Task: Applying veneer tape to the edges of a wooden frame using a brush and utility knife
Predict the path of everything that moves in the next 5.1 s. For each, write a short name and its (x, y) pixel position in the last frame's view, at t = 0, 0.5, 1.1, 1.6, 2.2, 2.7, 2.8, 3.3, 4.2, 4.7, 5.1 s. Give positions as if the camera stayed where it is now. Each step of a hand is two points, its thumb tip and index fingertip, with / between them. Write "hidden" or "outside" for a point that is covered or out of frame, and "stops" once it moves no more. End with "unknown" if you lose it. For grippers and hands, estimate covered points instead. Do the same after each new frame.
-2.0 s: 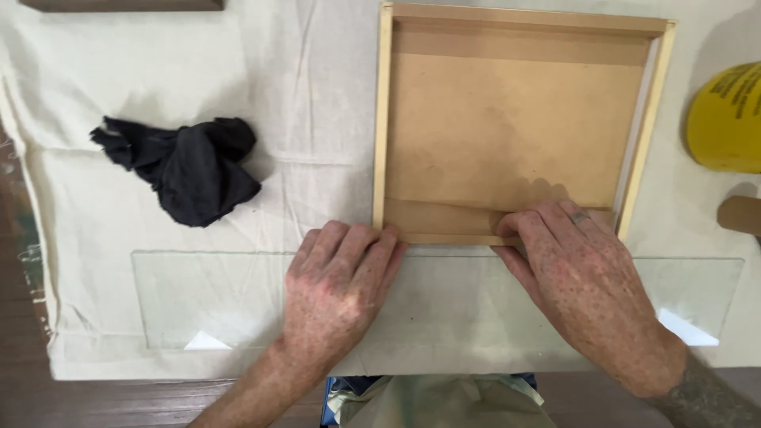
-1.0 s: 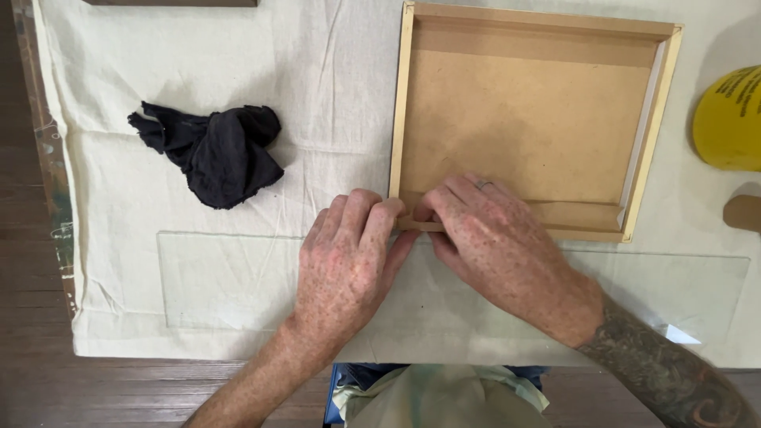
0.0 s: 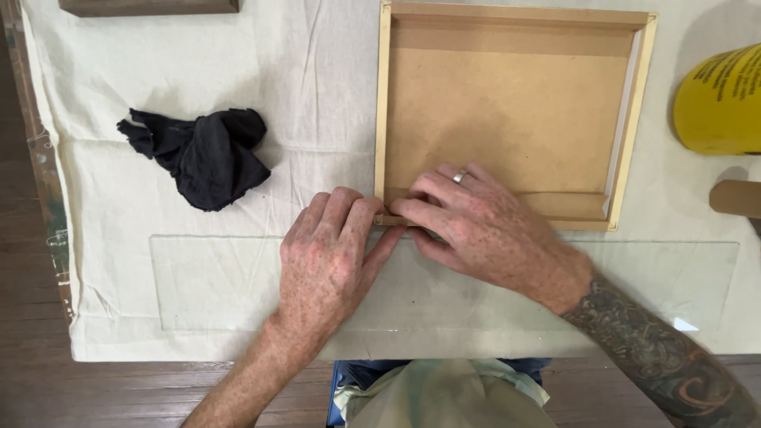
black cloth: (207, 155) (207, 155) (207, 155) (207, 155) (207, 155) (207, 155) (207, 155) (207, 155) (207, 155) (207, 155) (297, 183)
left hand: (399, 215)/(375, 211) (407, 215)/(397, 216) (401, 216)/(395, 219) (406, 215)/(399, 215) (402, 215)/(390, 224) (395, 214)/(388, 205) (399, 214)/(386, 204) (401, 220)/(389, 202) (404, 216)/(391, 232) (267, 167)/(201, 112) (300, 206)/(274, 177)
right hand: (411, 235)/(398, 206) (418, 226)/(417, 209) (551, 240)/(567, 214) (582, 234)/(597, 215) (496, 228)/(497, 212) (418, 233)/(412, 215) (414, 234)/(407, 212) (414, 233)/(409, 212) (569, 237)/(596, 225) (627, 281)/(636, 258) (496, 291)/(507, 215)

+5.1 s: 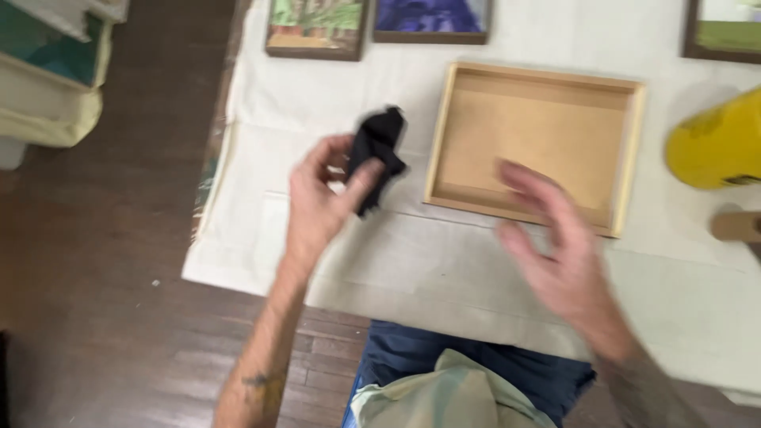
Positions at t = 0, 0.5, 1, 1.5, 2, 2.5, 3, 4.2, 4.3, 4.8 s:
black cloth: (376, 157) (555, 196) (540, 197) (461, 179) (460, 182) (463, 174) (488, 185) (618, 224) (596, 214) (452, 184)
left hand: (376, 165)/(363, 148) (499, 287)/(489, 234) (503, 264)/(480, 222) (504, 267)/(480, 227) (509, 272)/(479, 229) (506, 269)/(476, 219) (502, 268)/(476, 223) (499, 264)/(472, 222) (500, 264)/(473, 222) (507, 277)/(474, 223)
right hand: (502, 231)/(512, 176) (557, 213)/(536, 184) (552, 213)/(518, 205) (444, 186)/(439, 186) (443, 174)/(442, 181) (467, 184)/(444, 177) (496, 212)/(477, 214) (634, 247)/(589, 228) (601, 232)/(564, 219) (445, 180)/(446, 186)

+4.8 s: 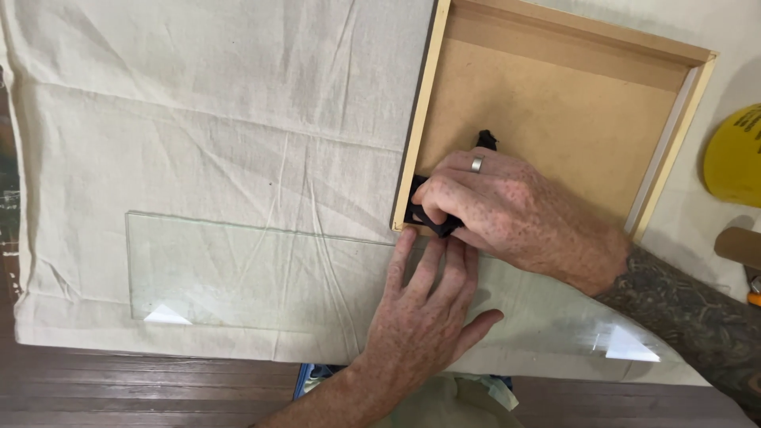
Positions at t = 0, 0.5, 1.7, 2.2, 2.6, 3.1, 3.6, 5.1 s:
black cloth: (446, 202) (450, 151) (493, 243) (598, 259) (606, 258) (551, 252) (453, 235) (628, 231)
left hand: (503, 311)/(468, 246) (499, 312)/(471, 245) (427, 239)/(433, 155) (424, 243)/(430, 161) (412, 235)/(428, 159) (400, 239)/(425, 158) (425, 245)/(426, 153) (437, 241)/(418, 160)
right hand: (436, 196)/(443, 219) (441, 164)/(436, 158) (457, 252)/(457, 242) (568, 273)/(561, 252) (579, 268)/(578, 246) (525, 263)/(518, 246) (433, 243)/(434, 229) (640, 257)/(621, 215)

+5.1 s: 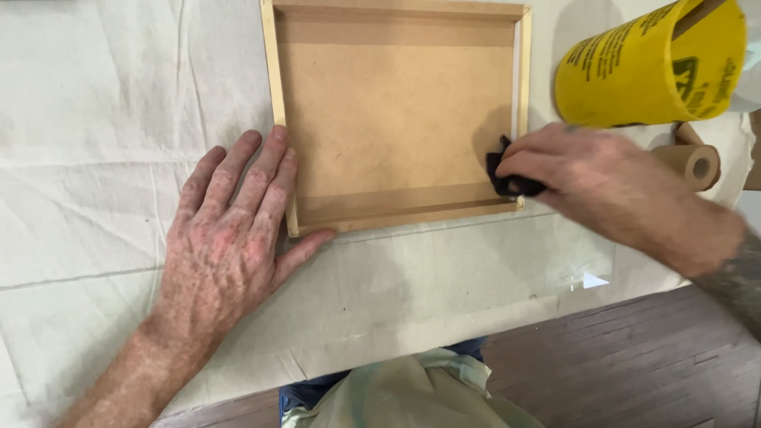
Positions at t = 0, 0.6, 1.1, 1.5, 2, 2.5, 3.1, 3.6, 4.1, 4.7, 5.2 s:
black cloth: (514, 176) (517, 176) (452, 187) (359, 203) (456, 178) (360, 201) (398, 194) (494, 174) outside stops
left hand: (337, 229)/(291, 156) (341, 227)/(288, 153) (348, 218)/(293, 146) (345, 213)/(293, 142) (346, 225)/(292, 144) (342, 227)/(293, 147) (345, 227)/(296, 144) (350, 224)/(294, 138) (394, 276)/(382, 210) outside outside
right hand: (531, 197)/(504, 163) (522, 194)/(497, 182) (443, 186)/(425, 189) (308, 175)/(326, 196) (445, 206)/(424, 190) (323, 236)/(307, 222) (387, 226)/(380, 210) (486, 203)/(486, 174) (244, 41)/outside outside outside

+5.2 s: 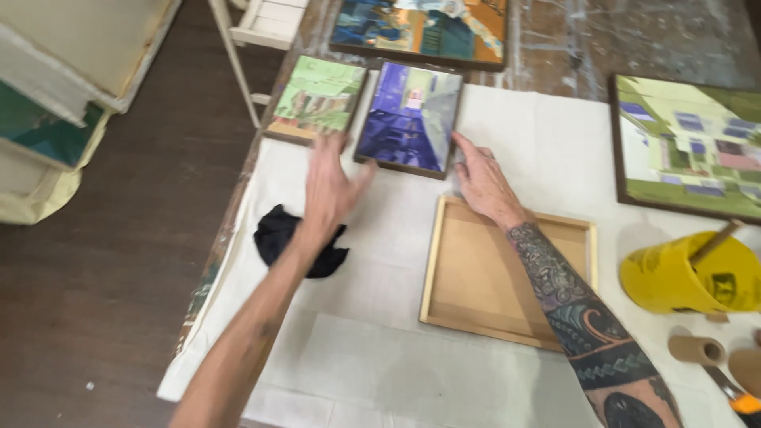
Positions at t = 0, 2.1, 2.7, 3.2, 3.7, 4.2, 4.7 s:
light wooden frame with brown backing: (509, 273) (600, 384) (533, 267) (522, 258) (525, 262) stops
small purple painting: (410, 118) (410, 140) stops
left hand: (378, 173)/(350, 150) (514, 388)/(481, 319) (454, 266)/(453, 236) (465, 260)/(458, 232) (469, 246)/(465, 228) stops
right hand: (459, 166)/(455, 134) outside (612, 323)/(620, 292) (591, 292)/(595, 264) (498, 212)/(488, 186) (499, 208)/(483, 183) (501, 207)/(493, 189)

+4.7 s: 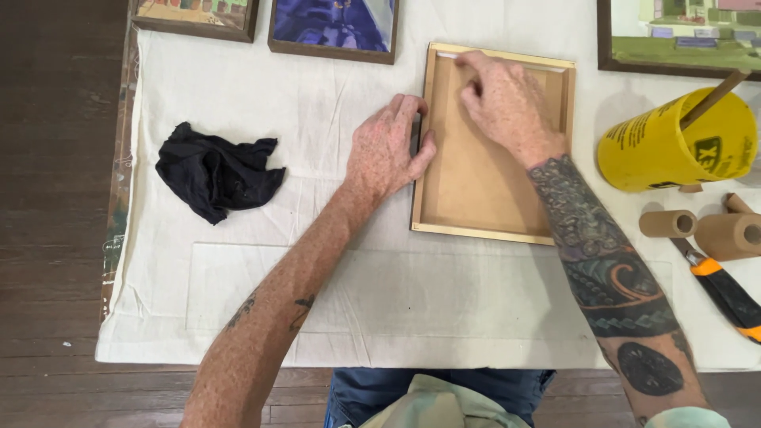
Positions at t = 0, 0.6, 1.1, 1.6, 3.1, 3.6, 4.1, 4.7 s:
small brown tape roll: (667, 224) (667, 224) (667, 224) (667, 224) (667, 224) (667, 224) (698, 266) (557, 340)
left hand: (429, 137)/(422, 115) (431, 131)/(427, 119) (420, 148)/(418, 120) (653, 309)/(682, 270) unknown
right hand: (467, 85)/(457, 63) (435, 220)/(445, 217) (563, 292)/(571, 276) (738, 380)/(717, 371) unknown

